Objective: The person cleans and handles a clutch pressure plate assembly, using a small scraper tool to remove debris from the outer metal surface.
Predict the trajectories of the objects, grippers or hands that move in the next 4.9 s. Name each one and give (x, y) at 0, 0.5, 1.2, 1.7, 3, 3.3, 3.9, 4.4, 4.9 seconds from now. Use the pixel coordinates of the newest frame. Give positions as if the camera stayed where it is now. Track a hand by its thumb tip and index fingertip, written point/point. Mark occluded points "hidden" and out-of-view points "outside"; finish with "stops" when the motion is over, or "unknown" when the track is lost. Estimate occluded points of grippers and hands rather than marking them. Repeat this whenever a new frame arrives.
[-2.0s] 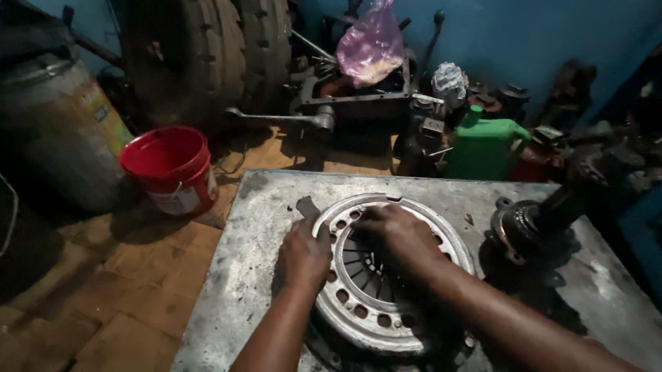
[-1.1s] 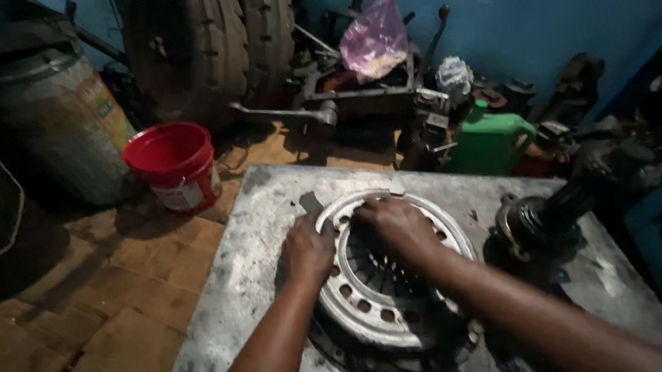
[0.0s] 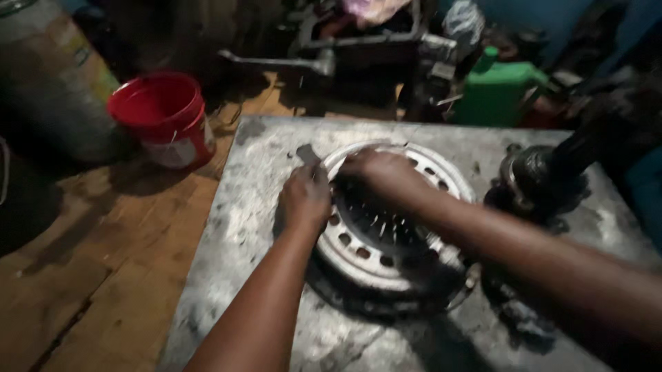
small dark abrasive scraper piece: (343, 170) (343, 167) (344, 174) (345, 169) (357, 159) (355, 160) (349, 165) stops
right hand: (355, 184)/(340, 170) (359, 172)/(349, 163) (357, 180)/(341, 171) (362, 174)/(347, 167) (373, 173)/(359, 162) (369, 175)/(357, 163) (368, 178)/(351, 162) (366, 176)/(351, 162) (370, 168)/(352, 156)

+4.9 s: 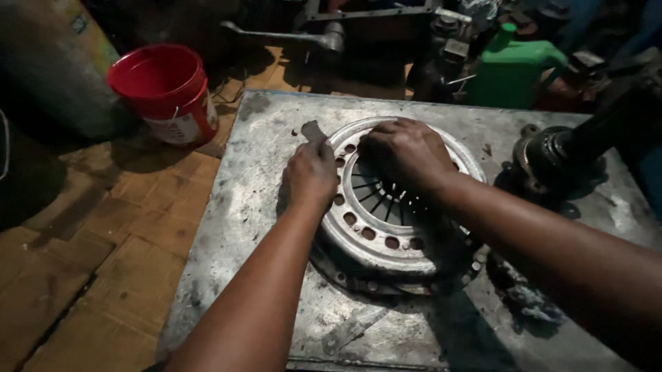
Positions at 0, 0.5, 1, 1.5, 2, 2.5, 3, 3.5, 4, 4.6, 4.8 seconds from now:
small dark abrasive scraper piece: (365, 144) (357, 151) (349, 161) (375, 138) (360, 142) (359, 149) (351, 159) (368, 140) (367, 140) (370, 140) (358, 145)
right hand: (387, 148)/(368, 136) (379, 163)/(357, 152) (384, 154)/(354, 144) (385, 150)/(372, 137) (386, 154)/(363, 143) (388, 159)/(360, 143) (386, 156)/(355, 141) (380, 155)/(364, 143) (374, 154)/(361, 145) (380, 152)/(367, 139) (379, 155)/(358, 145)

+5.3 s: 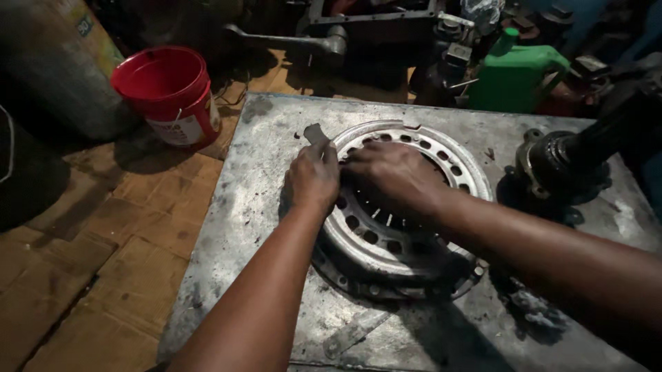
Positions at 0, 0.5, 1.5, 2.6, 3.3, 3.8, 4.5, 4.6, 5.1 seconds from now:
small dark abrasive scraper piece: (348, 167) (369, 147) (353, 163) (347, 169) (365, 148) (355, 159) (369, 147) (349, 169) (361, 152)
right hand: (385, 158)/(351, 150) (380, 161)/(366, 151) (377, 169)/(354, 158) (372, 168)/(350, 159) (380, 159)/(365, 145) (380, 160)/(358, 153) (387, 164)/(366, 146) (377, 168)/(353, 154) (381, 160)/(363, 150)

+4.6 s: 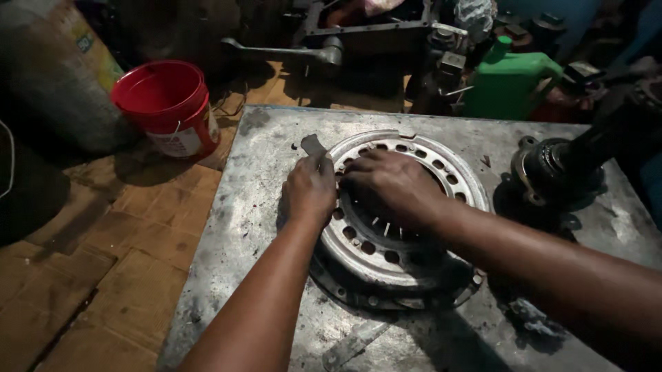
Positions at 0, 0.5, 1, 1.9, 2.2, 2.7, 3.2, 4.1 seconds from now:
small dark abrasive scraper piece: (346, 179) (358, 162) (367, 157) (352, 175) (350, 165) (360, 160) (362, 152) (365, 159)
left hand: (327, 156)/(323, 152) (328, 156)/(323, 151) (328, 157)/(322, 152) (330, 156)/(324, 150) (328, 158)/(323, 152) (332, 158)/(325, 152) (327, 152)/(323, 156) (324, 142)/(314, 157)
right hand: (374, 178)/(351, 164) (378, 170)/(360, 160) (384, 180)/(364, 161) (377, 171)/(355, 165) (361, 170)/(346, 161) (377, 167)/(360, 155) (363, 167)/(358, 158) (373, 172)/(358, 161)

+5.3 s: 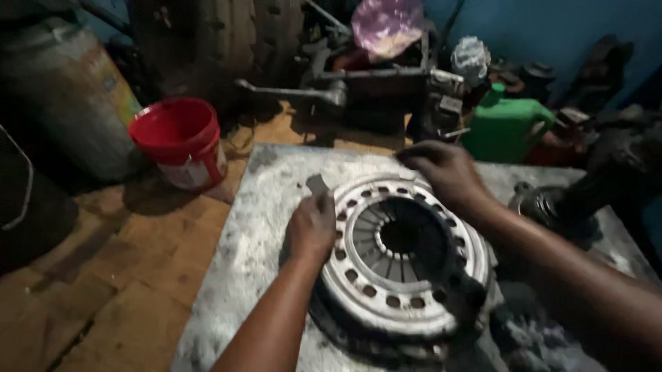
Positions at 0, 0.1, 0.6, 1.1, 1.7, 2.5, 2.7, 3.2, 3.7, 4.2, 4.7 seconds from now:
small dark abrasive scraper piece: (408, 158) (440, 148) (372, 182) (347, 192) (370, 182) hidden hidden hidden (355, 187) (366, 191) (371, 188)
left hand: (326, 197)/(322, 200) (328, 197)/(323, 199) (325, 192)/(321, 200) (321, 193)/(318, 204) (318, 194)/(319, 205) (319, 187)/(323, 202) (318, 185)/(327, 204) (319, 186)/(324, 201) (325, 181)/(326, 196) (367, 209)/(358, 186) (361, 190)/(360, 188)
right hand: (407, 156)/(399, 152) (435, 151)/(433, 145) (372, 193)/(366, 174) (349, 197)/(344, 180) (362, 197)/(364, 182) (355, 211)/(367, 182) (332, 230)/(336, 194) (355, 212)/(364, 181) (355, 207)/(359, 184) (371, 193)/(381, 177) (384, 180)/(402, 154)

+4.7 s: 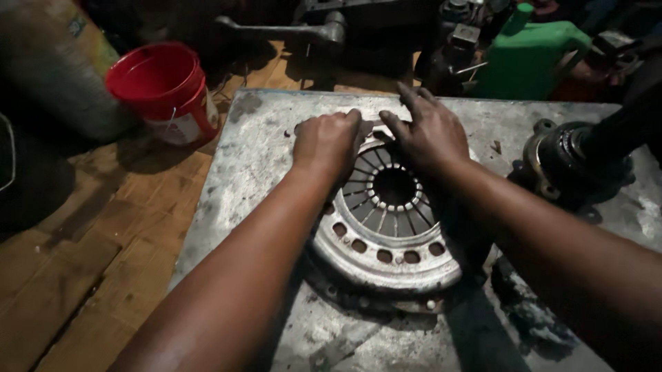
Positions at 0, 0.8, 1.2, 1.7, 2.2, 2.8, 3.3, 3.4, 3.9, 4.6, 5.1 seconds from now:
left hand: (354, 130)/(353, 127) (382, 138)/(358, 113) (363, 153)/(329, 123) (362, 171)/(341, 123) (374, 162)/(355, 117) (388, 163)/(362, 117) (392, 160)/(361, 119) (372, 172)/(346, 123) (374, 183)/(351, 127) (344, 208)/(318, 144) (361, 200)/(332, 136)
right hand: (380, 116)/(402, 83) (379, 117)/(397, 87) (384, 116)/(396, 94) (380, 115)/(394, 93) (383, 114)/(392, 98) (385, 117)/(392, 102) (389, 118)/(395, 109) (387, 117)/(393, 109) (385, 121)/(392, 111) (378, 147)/(401, 114) (381, 145)/(404, 113)

